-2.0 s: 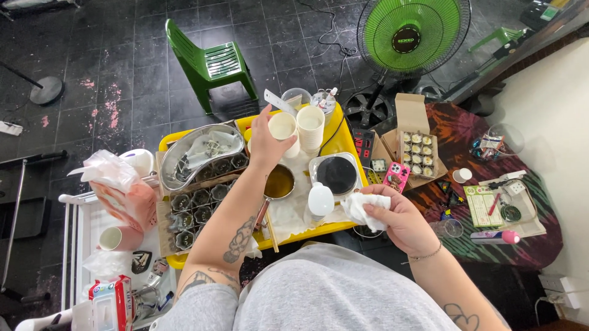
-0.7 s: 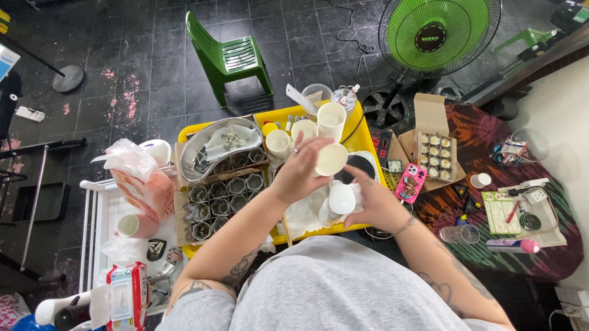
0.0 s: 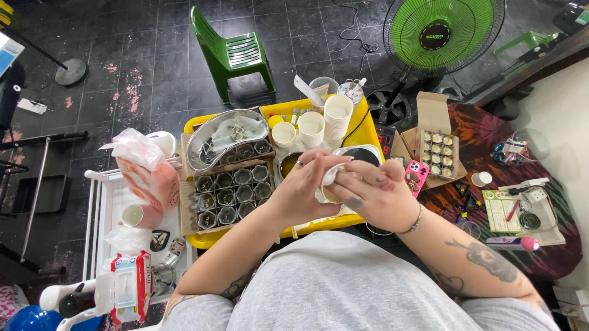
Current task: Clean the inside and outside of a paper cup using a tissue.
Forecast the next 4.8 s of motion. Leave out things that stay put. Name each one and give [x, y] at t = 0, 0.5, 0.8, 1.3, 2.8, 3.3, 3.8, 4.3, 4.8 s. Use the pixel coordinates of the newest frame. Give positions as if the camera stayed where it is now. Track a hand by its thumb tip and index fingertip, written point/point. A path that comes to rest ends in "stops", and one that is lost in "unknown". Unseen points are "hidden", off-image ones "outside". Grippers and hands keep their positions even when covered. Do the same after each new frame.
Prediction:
white paper cup: [324, 184] [329, 182] [331, 184] [332, 185] [318, 180] [322, 185] [318, 189] [313, 184] [309, 187]
crumpled white tissue: [331, 177] [329, 187] [327, 193] [325, 203] [324, 197] [319, 194] [314, 190] hidden hidden
left hand: [343, 203]/[321, 154] [343, 190]/[321, 187] [349, 194]/[318, 193] [344, 200]/[307, 197] [337, 217]/[312, 145] [301, 154]/[326, 152] [298, 158]/[322, 166] [305, 175]/[311, 159] [301, 169]/[311, 166]
right hand: [347, 191]/[327, 182] [327, 197]/[319, 192] [338, 191]/[335, 183] [326, 220]/[321, 202] [326, 212]/[318, 202] [342, 205]/[334, 201] [336, 207]/[313, 201] [326, 213]/[318, 202] [309, 231]/[312, 208]

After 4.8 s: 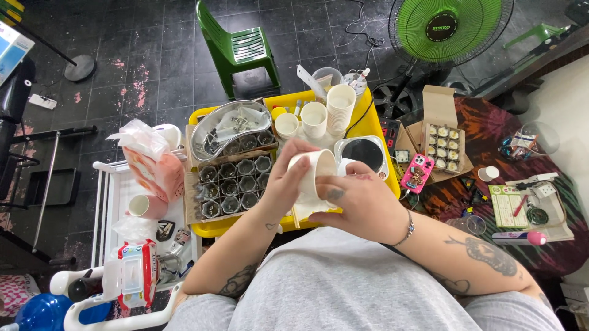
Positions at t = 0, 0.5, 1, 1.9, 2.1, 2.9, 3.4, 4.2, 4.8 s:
white paper cup: [313, 177] [316, 190] [308, 158] [319, 162] [319, 169] [304, 162] [327, 175] [298, 120] [295, 123]
crumpled white tissue: hidden hidden [368, 141] [340, 140] [335, 143] [344, 189] [339, 148] [432, 179] [420, 186]
left hand: [305, 158]/[315, 156] [313, 154]/[328, 168] [272, 147]/[311, 142] [310, 186]/[310, 185] [308, 196]/[307, 194] [315, 185]/[315, 185] [323, 199]/[317, 199] [301, 136]/[293, 114] [328, 137]/[318, 95]
right hand: [313, 219]/[316, 196] [346, 201]/[319, 192] [366, 165]/[366, 150] [344, 165]/[341, 139] [349, 161]/[335, 145] [354, 169]/[331, 173] [354, 169]/[343, 151] [459, 174]/[437, 170] [442, 179]/[422, 174]

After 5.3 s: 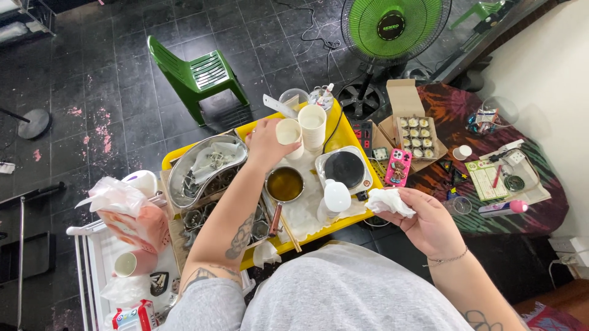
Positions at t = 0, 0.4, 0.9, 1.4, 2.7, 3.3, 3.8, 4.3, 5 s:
white paper cup: [288, 133] [326, 174] [312, 215] [299, 237] [282, 231] [278, 240] [275, 249] [283, 247] [287, 242]
crumpled white tissue: [389, 202] [365, 184] hidden hidden hidden [308, 211] [307, 212] [306, 213] hidden
left hand: [299, 148]/[282, 124] [331, 191]/[323, 146] [320, 202]/[311, 195] [319, 212]/[294, 209] [291, 208]/[276, 205] [297, 251]/[301, 209] [311, 256]/[276, 206] [271, 219]/[299, 211] [278, 205]/[296, 208]
right hand: [408, 191]/[389, 190] [384, 188]/[373, 176] [323, 256]/[305, 226] [299, 273]/[294, 206] [311, 265]/[285, 231] [321, 225]/[304, 232] [303, 261]/[292, 251] [309, 240]/[301, 234] [317, 225]/[292, 235]

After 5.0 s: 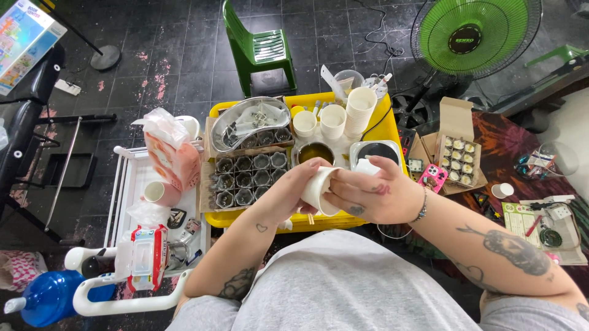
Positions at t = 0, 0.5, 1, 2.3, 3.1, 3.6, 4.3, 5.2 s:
white paper cup: [321, 190] [321, 177] [323, 183] [352, 189] [328, 156] [349, 191] [342, 174] hidden
crumpled white tissue: hidden hidden [377, 151] [340, 155] [361, 158] [344, 153] [364, 166] [416, 182]
left hand: [316, 164]/[331, 174] [333, 210]/[326, 151] [301, 174]/[334, 169] [340, 210]/[332, 188] [336, 178]/[315, 140] [346, 209]/[345, 170] [343, 195]/[333, 155] [336, 142]/[324, 93]
right hand: [350, 188]/[324, 190] [329, 204]/[328, 198] [386, 172]/[369, 167] [344, 219]/[344, 166] [354, 192]/[360, 157] [365, 177]/[349, 159] [365, 198]/[357, 174] [433, 185]/[422, 174]

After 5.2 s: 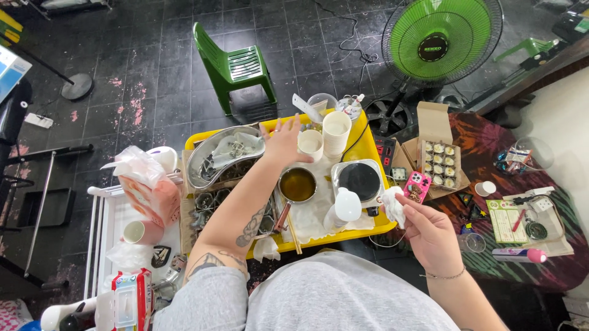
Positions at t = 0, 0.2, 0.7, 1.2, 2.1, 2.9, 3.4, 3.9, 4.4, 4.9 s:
white paper cup: [310, 143] [310, 143] [306, 142] [311, 132] [334, 167] [337, 167] [325, 165] [331, 200] [315, 201] [316, 214]
crumpled white tissue: [393, 205] [385, 206] [382, 210] [379, 208] hidden hidden [350, 179] [340, 181] hidden hidden
white spray bottle: [343, 210] [343, 210] [343, 210] [343, 210] [342, 205] [340, 209] [343, 210] [340, 216] [336, 229] [336, 229]
left hand: [313, 165]/[296, 115] [313, 162]/[302, 120] [312, 156]/[303, 120] [316, 148]/[307, 108] [336, 178]/[359, 182] [338, 179]/[360, 181] [330, 181]/[313, 134] [342, 218]/[335, 160] [325, 209]/[333, 222] [333, 232]/[301, 162]
right hand: [410, 207]/[399, 196] [402, 208]/[393, 198] [395, 211]/[386, 202] [389, 214]/[381, 202] [326, 219]/[340, 184] [326, 221]/[336, 190] [353, 231]/[350, 175] [335, 232]/[334, 190] [337, 271]/[319, 222] [320, 261]/[328, 202]

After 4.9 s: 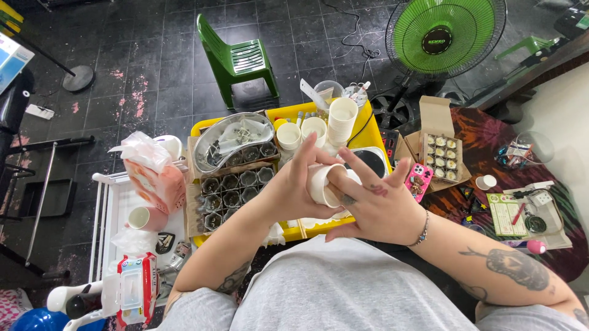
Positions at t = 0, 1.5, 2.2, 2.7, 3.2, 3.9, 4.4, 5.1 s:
white paper cup: [326, 185] [318, 189] [315, 206] [320, 195] [309, 183] [337, 221] [313, 194] [319, 210]
crumpled white tissue: hidden hidden [319, 211] [351, 190] [383, 168] [353, 176] [320, 172] [316, 180]
left hand: [340, 210]/[312, 135] [323, 204]/[312, 205] [304, 182]/[332, 167] [338, 223]/[321, 183] [331, 206]/[301, 180] [317, 223]/[321, 226] [314, 206]/[312, 204] [322, 234]/[321, 220]
right hand: [327, 237]/[336, 180] [381, 241]/[322, 213] [337, 239]/[328, 206] [352, 263]/[327, 205] [402, 177]/[384, 162] [349, 199]/[341, 198] [323, 197]/[318, 179] [319, 215]/[320, 188]

